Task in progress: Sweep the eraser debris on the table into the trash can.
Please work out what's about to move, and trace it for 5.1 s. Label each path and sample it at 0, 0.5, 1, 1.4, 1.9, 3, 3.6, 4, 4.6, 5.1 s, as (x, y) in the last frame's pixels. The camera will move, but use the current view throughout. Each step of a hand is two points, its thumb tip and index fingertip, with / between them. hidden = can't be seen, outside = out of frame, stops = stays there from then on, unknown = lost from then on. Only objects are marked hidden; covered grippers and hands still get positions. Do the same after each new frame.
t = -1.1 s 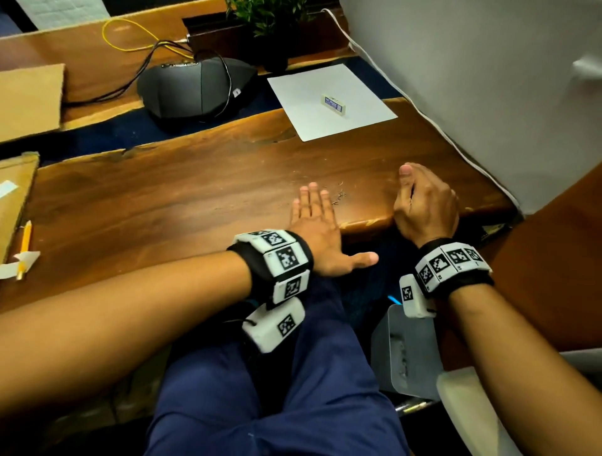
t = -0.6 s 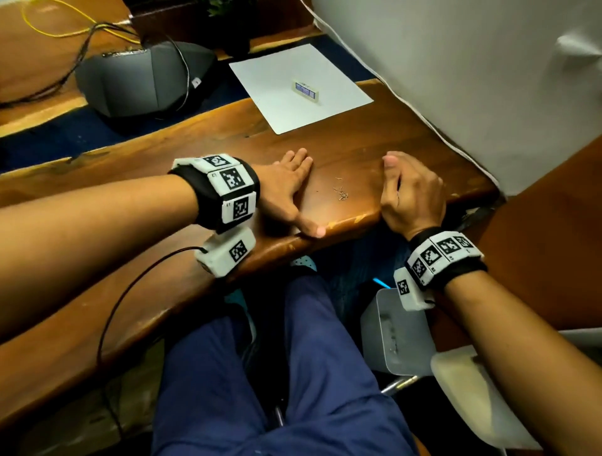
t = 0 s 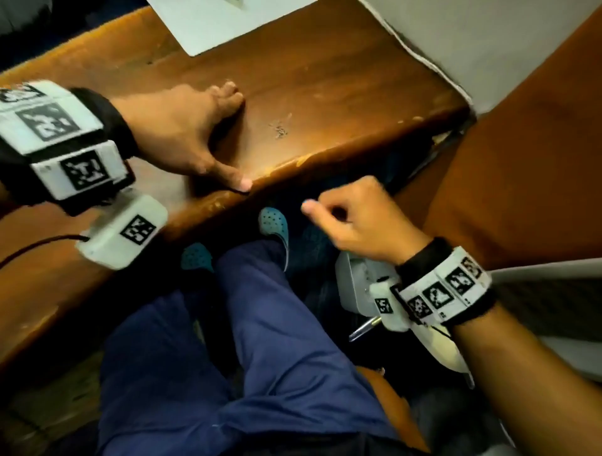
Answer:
small white plastic trash can: (361, 285) (368, 261) (363, 263) (319, 257) (306, 257) (325, 266) (323, 269) (324, 271) (327, 271) (328, 275)
left hand: (251, 183)/(242, 89) (254, 191)/(253, 91) (257, 188)/(258, 87) (250, 186)/(240, 87) (249, 184)/(237, 88) (284, 205)/(297, 84) (275, 200)/(267, 83) (305, 242)/(326, 134) (314, 190)/(308, 103) (354, 244)/(359, 163)
right hand: (308, 201)/(338, 227) (345, 283)/(354, 277) (339, 284)/(344, 280) (320, 284)/(321, 271) (331, 276)/(320, 268) (356, 266)/(355, 260) (355, 262)/(347, 254) (353, 264)/(349, 254) (355, 263)/(341, 247) (350, 261)/(339, 243)

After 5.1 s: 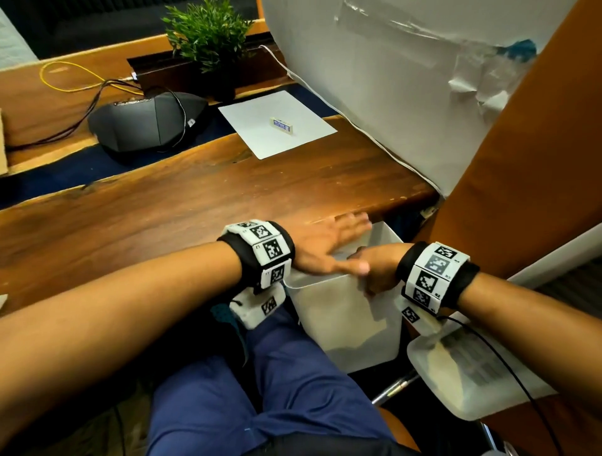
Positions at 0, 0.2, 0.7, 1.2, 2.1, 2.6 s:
small white plastic trash can: (346, 299) (345, 297) (344, 295) (337, 297) (352, 300) (359, 299)
left hand: (363, 266)/(366, 221) (340, 205)/(314, 173) (335, 250)/(342, 195) (296, 242)/(312, 196) (288, 251)/(306, 205) (296, 246)/(308, 203)
right hand: (362, 291)/(353, 280) (366, 292)/(351, 279) (368, 293)/(359, 284) (350, 313)/(343, 307) (341, 319)/(338, 322) (340, 318)/(344, 315)

